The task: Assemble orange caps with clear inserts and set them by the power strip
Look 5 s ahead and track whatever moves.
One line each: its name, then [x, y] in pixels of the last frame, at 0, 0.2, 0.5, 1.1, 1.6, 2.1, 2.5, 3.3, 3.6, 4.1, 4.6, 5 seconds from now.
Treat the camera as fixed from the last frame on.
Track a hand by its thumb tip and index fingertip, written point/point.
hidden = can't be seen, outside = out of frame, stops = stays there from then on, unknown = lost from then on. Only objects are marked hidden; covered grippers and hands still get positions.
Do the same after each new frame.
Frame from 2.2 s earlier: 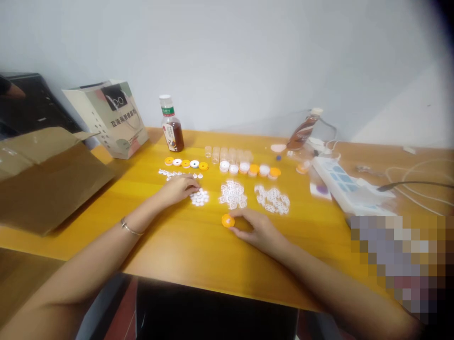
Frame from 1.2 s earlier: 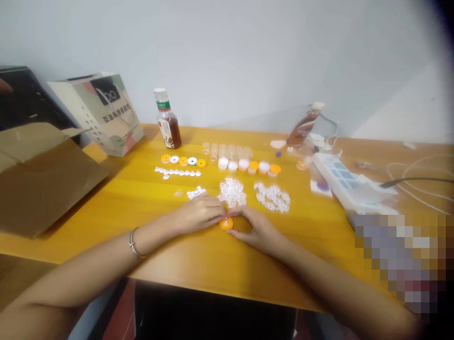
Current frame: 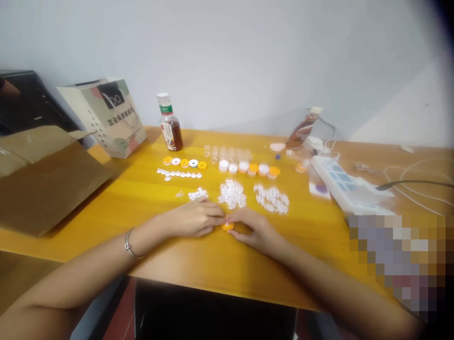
left hand: [214, 225]/[229, 225] [215, 226]/[231, 225] [204, 199]/[213, 197] [196, 193]/[200, 195] [192, 202]/[195, 202] [204, 204]/[205, 204] [226, 225]/[224, 225] [225, 228]/[225, 227] [223, 228]/[228, 228] [229, 222]/[229, 224] [228, 220]/[229, 221] [224, 212]/[229, 212]
right hand: [231, 229]/[227, 224] [232, 229]/[228, 224] [232, 228]/[229, 221] [232, 228]/[228, 221] [232, 228]/[229, 221] [231, 227]/[228, 220] [231, 229]/[228, 221] [231, 230]/[228, 221] [230, 229]/[228, 221] [230, 229]/[228, 220] [230, 228]/[228, 217] [232, 226]/[230, 214]

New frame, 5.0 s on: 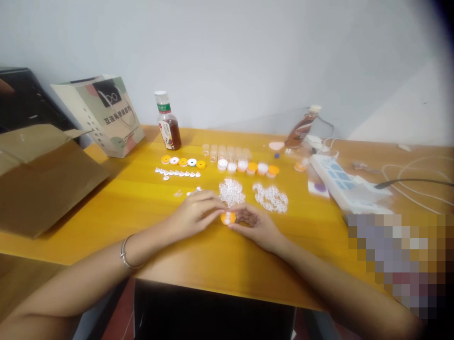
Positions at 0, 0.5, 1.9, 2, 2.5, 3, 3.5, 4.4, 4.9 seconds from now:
orange round cap: [228, 218] [228, 216] [231, 213] [231, 214] [230, 195] [230, 199] [229, 202] [227, 209] [226, 210]
small white plastic piece: [228, 215] [228, 213] [231, 211] [231, 211] [231, 193] [231, 196] hidden hidden hidden
small white plastic piece: [227, 221] [227, 219] [231, 216] [230, 216] [229, 198] [228, 202] hidden hidden hidden
round white insert disc: hidden hidden [222, 188] [217, 192] [215, 189] [221, 194] [224, 200] [223, 208] [222, 210]
left hand: [223, 212]/[228, 212] [227, 221]/[229, 211] [218, 190]/[218, 188] [214, 192]/[217, 184] [213, 192]/[217, 182] [219, 197]/[224, 187] [224, 208]/[228, 192] [222, 215]/[228, 203] [224, 217]/[226, 207]
right hand: [231, 226]/[229, 213] [230, 226]/[226, 213] [233, 223]/[228, 205] [232, 223]/[227, 205] [228, 202]/[230, 188] [228, 206]/[229, 192] [227, 208]/[225, 193] [225, 216]/[224, 204] [224, 218]/[222, 207]

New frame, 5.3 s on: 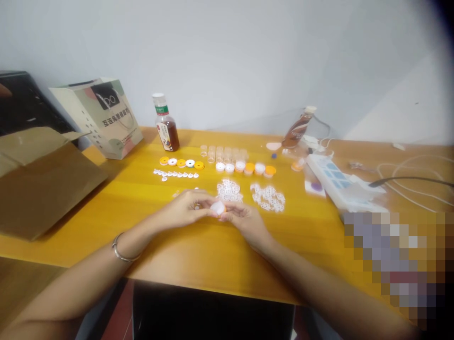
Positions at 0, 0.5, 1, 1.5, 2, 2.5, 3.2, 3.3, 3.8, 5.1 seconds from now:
orange round cap: [221, 210] [221, 212] [219, 215] [221, 219] [223, 226] [229, 233] stops
round white insert disc: [218, 208] [219, 210] [218, 213] [221, 218] [223, 225] [229, 232] stops
small whitish plastic ring insert: hidden hidden hidden hidden hidden [252, 189] [232, 196] [229, 198] [224, 201] [226, 201]
left hand: [218, 213]/[223, 205] [218, 214]/[223, 207] [217, 220]/[228, 208] [223, 227]/[232, 213] [221, 231]/[227, 226] [228, 239]/[235, 232] [230, 206]/[229, 195] [229, 205]/[228, 199] [220, 199]/[225, 195] [218, 197]/[217, 195]
right hand: [219, 216]/[218, 206] [220, 218]/[217, 208] [219, 219]/[217, 210] [227, 218]/[225, 209] [252, 189]/[252, 191] [253, 187]/[251, 188] [236, 190]/[237, 199] [233, 192]/[234, 201] [223, 208]/[227, 206] [229, 199]/[226, 202]

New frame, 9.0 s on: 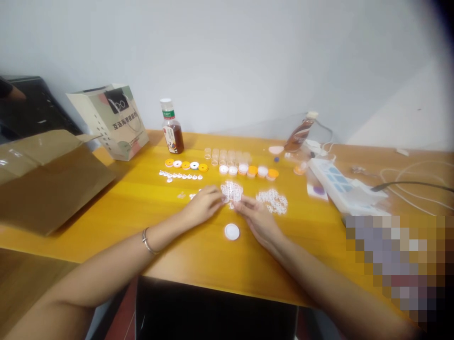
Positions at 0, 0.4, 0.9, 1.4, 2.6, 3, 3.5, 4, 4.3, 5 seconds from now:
orange round cap: [232, 233] [232, 233] [232, 233] [232, 233] [232, 233] [232, 233] [232, 233] [232, 233] [232, 233] [231, 220]
round white insert disc: [232, 231] [232, 231] [232, 231] [232, 231] [232, 231] [232, 231] [232, 231] [232, 231] [232, 231] [231, 219]
small whitish plastic ring insert: [233, 205] [230, 204] [230, 205] [229, 203] [228, 203] [229, 203] [230, 203] [228, 202] [225, 197] [229, 211]
left hand: [223, 203]/[228, 201] [223, 202]/[225, 204] [222, 195]/[220, 194] [225, 199]/[224, 200] [224, 207]/[231, 196] [223, 206]/[232, 197] [227, 204]/[231, 197] [227, 201]/[229, 200] [226, 197]/[226, 195] [230, 214]/[234, 209]
right hand: [234, 204]/[237, 199] [231, 205]/[235, 205] [233, 203]/[231, 203] [230, 205]/[227, 206] [228, 208]/[225, 207] [227, 211]/[226, 209] [229, 206]/[227, 210] [228, 205]/[228, 212] [233, 237]/[231, 214] [227, 225]/[232, 218]

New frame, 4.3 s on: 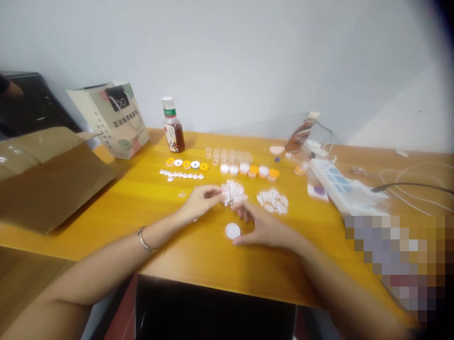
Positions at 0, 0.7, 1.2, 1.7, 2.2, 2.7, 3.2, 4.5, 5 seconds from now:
orange round cap: [233, 232] [232, 219] [232, 217] [232, 217] [232, 218] [233, 212] [234, 208] [239, 207] [236, 210]
round white insert disc: [233, 230] [232, 218] [232, 216] [232, 216] [232, 217] [233, 211] [234, 207] [239, 205] [236, 208]
small whitish plastic ring insert: [226, 196] [230, 210] [232, 212] [232, 212] [232, 215] [233, 208] [234, 204] [239, 202] [236, 206]
clear plastic cover: [209, 153] [209, 153] [209, 153] [209, 153] [209, 153] [209, 153] [209, 153] [234, 191] [235, 200]
left hand: [227, 196]/[227, 194] [231, 213]/[235, 208] [232, 214]/[234, 212] [232, 213]/[234, 212] [232, 217]/[234, 217] [232, 211]/[233, 203] [206, 154]/[208, 148] [237, 198]/[239, 186] [234, 203]/[239, 193]
right hand: [234, 236]/[232, 213] [228, 224]/[233, 217] [227, 223]/[229, 215] [228, 223]/[230, 215] [228, 223]/[230, 215] [229, 218]/[227, 208] [232, 214]/[230, 204] [235, 210]/[231, 204] [233, 213]/[228, 211]

